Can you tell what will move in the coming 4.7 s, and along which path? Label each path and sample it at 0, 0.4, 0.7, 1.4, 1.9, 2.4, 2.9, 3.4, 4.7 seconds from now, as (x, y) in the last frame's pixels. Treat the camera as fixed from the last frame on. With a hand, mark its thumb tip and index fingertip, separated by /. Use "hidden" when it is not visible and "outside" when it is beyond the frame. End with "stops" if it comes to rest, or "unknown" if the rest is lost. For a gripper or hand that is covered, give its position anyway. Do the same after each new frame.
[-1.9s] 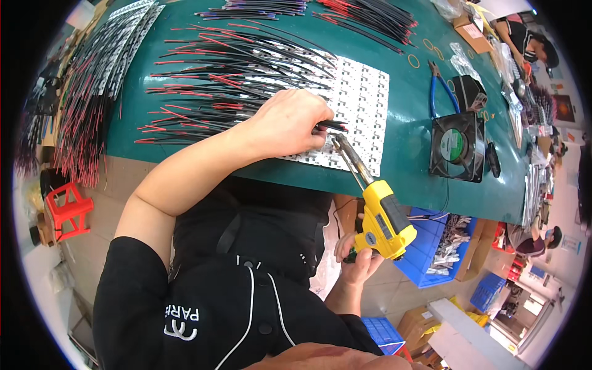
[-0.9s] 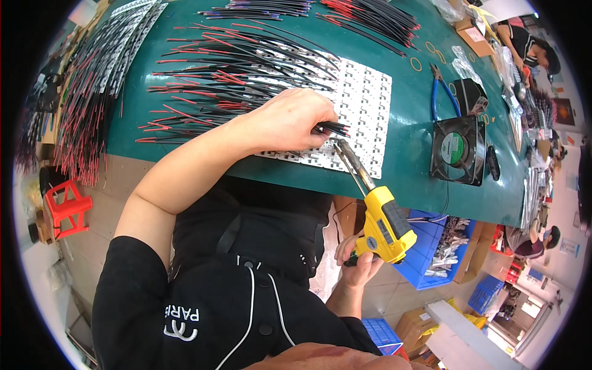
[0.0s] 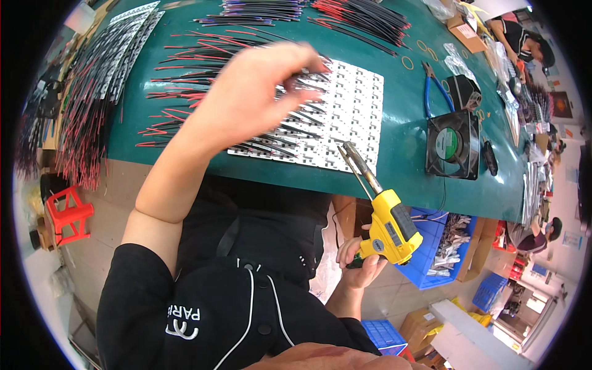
yellow soldering gun: (389, 220) (380, 216) (377, 214) (390, 219) (393, 220) (392, 221) (382, 224) (376, 222) (374, 225)
small bunch of black red-tipped wires: (298, 81) (317, 129) (319, 132) (315, 119) (323, 133) (318, 129) (318, 137) stops
left hand: (314, 94)/(315, 72) (314, 139)/(314, 126) (312, 141)/(312, 130) (319, 133)/(321, 118) (320, 142)/(323, 125) (318, 141)/(317, 131) (315, 147)/(310, 136) (311, 146)/(309, 139) (315, 147)/(314, 137)
right hand: (376, 257)/(367, 228) (366, 252)/(359, 227) (363, 252)/(357, 227) (375, 257)/(366, 230) (379, 258)/(369, 231) (379, 259)/(367, 232) (369, 261)/(360, 235) (363, 260)/(356, 235) (359, 263)/(357, 233)

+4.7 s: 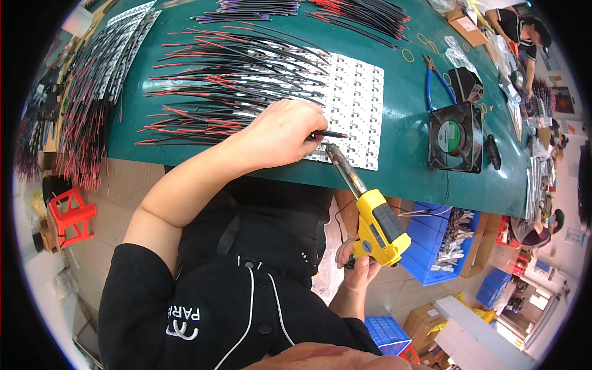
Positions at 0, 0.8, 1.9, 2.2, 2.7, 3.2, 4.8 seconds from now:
yellow soldering gun: (376, 220) (383, 221) (382, 221) (379, 219) (387, 224) (394, 224) (381, 226)
small bunch of black red-tipped wires: (323, 133) (323, 133) (323, 137) (325, 137) (326, 138) (316, 110) (320, 138)
left hand: (316, 141)/(315, 131) (315, 142)/(314, 133) (313, 139)/(315, 131) (311, 139)/(313, 132) (313, 139)/(312, 132) (314, 116)/(315, 102) (310, 150)/(302, 142)
right hand: (361, 259)/(360, 228) (368, 259)/(364, 230) (367, 261)/(362, 234) (364, 260)/(360, 232) (370, 261)/(368, 226) (380, 261)/(371, 226) (368, 265)/(362, 241)

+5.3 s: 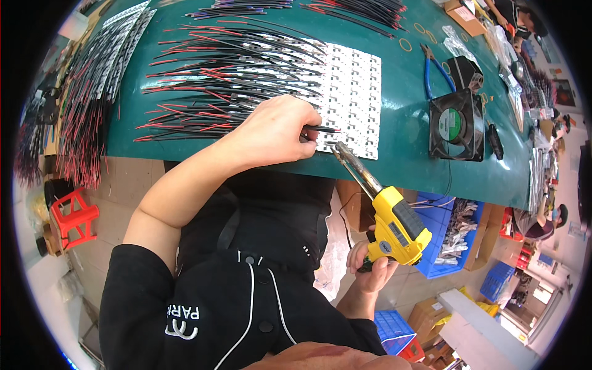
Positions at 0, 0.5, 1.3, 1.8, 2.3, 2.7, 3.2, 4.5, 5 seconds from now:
yellow soldering gun: (395, 218) (386, 218) (422, 205) (435, 102) (420, 101) (417, 100) (424, 105) (414, 99) (423, 104)
small bunch of black red-tipped wires: (316, 129) (317, 130) outside (338, 36) (341, 44) stops
left hand: (306, 140)/(303, 133) (305, 143)/(304, 135) (288, 22)/(284, 17) (340, 44)/(338, 37) (339, 53)/(336, 45) (340, 50)/(337, 45) (344, 45)/(342, 38) (337, 53)/(336, 47) (338, 53)/(337, 46)
right hand: (384, 260)/(375, 226) (375, 258)/(366, 236) (410, 247)/(400, 204) (435, 134)/(414, 108) (414, 132)/(399, 118) (411, 131)/(396, 123) (417, 136)/(401, 126) (412, 128)/(394, 123) (418, 133)/(402, 114)

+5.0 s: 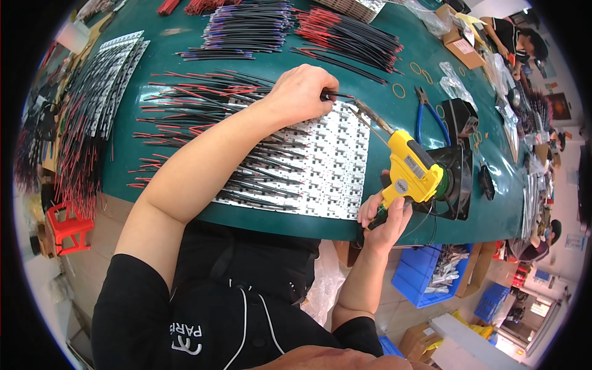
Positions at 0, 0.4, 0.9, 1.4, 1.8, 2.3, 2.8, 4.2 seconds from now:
yellow soldering gun: (410, 163) (404, 161) (413, 170) (407, 166) (404, 162) (420, 180) (408, 181) (402, 181)
left hand: (327, 104)/(327, 96) (328, 103)/(328, 96) (327, 103)/(329, 96) (327, 104)/(328, 97) (327, 104)/(329, 96) (334, 94)/(333, 88) (330, 109)/(329, 103) (324, 112)/(324, 105)
right hand: (401, 196)/(389, 171) (396, 194)/(383, 184) (409, 202)/(388, 179) (401, 199)/(385, 187) (400, 194)/(383, 183) (415, 214)/(395, 183) (398, 214)/(387, 187) (391, 217)/(382, 198)

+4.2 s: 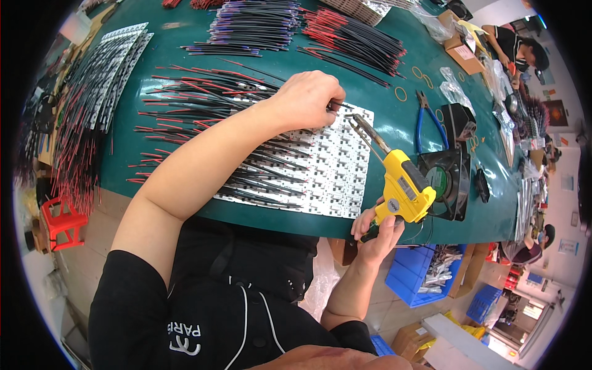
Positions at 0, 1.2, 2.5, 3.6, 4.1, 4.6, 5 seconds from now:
yellow soldering gun: (402, 182) (415, 199) (397, 194) (400, 193) (397, 192) (399, 190) (401, 188)
small bunch of black red-tipped wires: (335, 104) (335, 48) (332, 121) stops
left hand: (328, 113)/(328, 106) (339, 56)/(337, 48) (330, 124)/(331, 119) (330, 123)/(332, 119) (330, 122)/(328, 122) stops
right hand: (391, 216)/(382, 198) (401, 230)/(390, 197) (384, 226)/(378, 201) (386, 224)/(382, 202) (385, 225)/(375, 209) (388, 224)/(377, 209) (392, 220)/(380, 206)

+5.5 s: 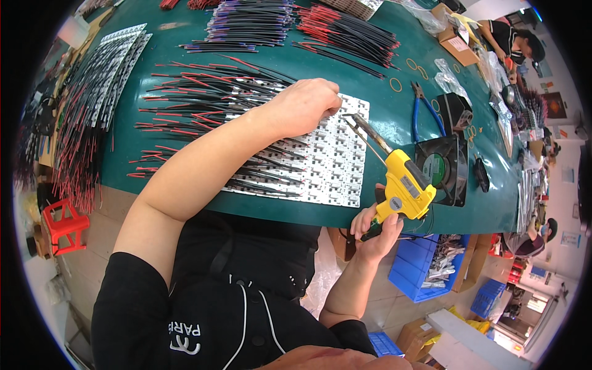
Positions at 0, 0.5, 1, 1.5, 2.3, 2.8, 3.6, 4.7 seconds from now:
yellow soldering gun: (403, 180) (401, 176) (408, 180) (425, 202) (422, 201) (424, 200) (422, 198) (413, 186)
thick bunch of black red-tipped wires: hidden hidden hidden hidden (357, 40) (344, 30) (333, 79) (327, 115)
left hand: (325, 111)/(324, 113) (328, 112)/(325, 112) (327, 110)/(324, 113) (341, 73)/(343, 70) (348, 43)/(355, 37) (361, 13)/(372, 14) (341, 91)/(340, 78) (328, 124)/(328, 113)
right hand: (397, 213)/(382, 186) (397, 208)/(379, 195) (403, 213)/(384, 185) (412, 232)/(400, 194) (405, 230)/(399, 194) (406, 227)/(398, 192) (408, 227)/(397, 191) (403, 217)/(390, 189)

